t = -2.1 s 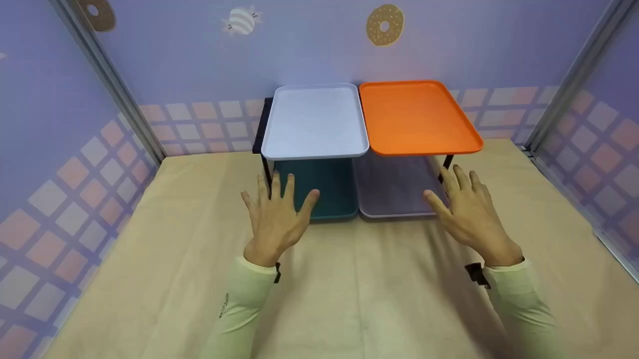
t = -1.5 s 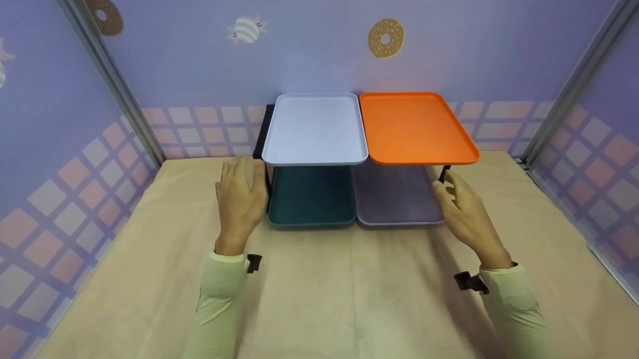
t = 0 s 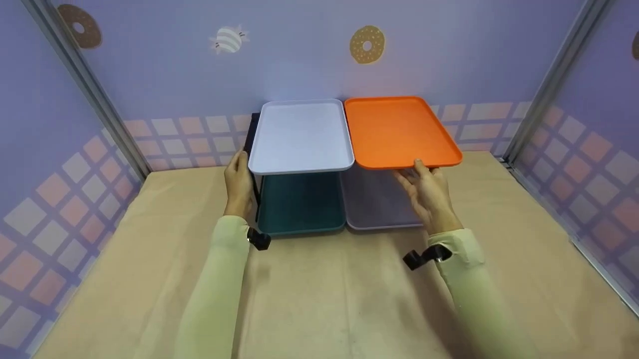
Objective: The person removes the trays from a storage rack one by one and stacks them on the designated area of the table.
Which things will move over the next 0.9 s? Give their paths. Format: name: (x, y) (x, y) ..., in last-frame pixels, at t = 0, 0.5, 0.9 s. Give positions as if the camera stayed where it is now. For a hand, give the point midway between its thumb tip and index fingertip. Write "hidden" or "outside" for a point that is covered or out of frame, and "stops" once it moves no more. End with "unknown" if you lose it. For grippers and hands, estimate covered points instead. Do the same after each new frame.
orange tray: (399, 131) (405, 132) (413, 130)
right hand: (414, 151) (420, 152) (432, 153)

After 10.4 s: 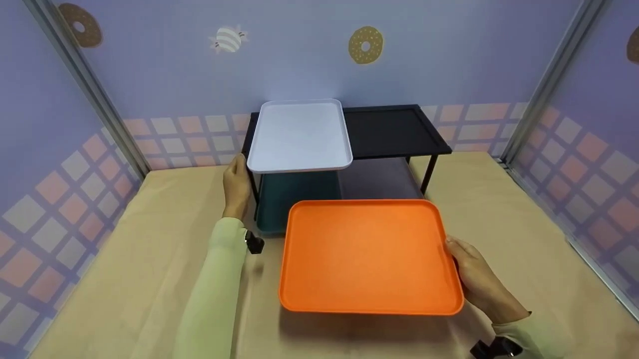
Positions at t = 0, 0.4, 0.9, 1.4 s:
orange tray: hidden (367, 259) (364, 266) (360, 271)

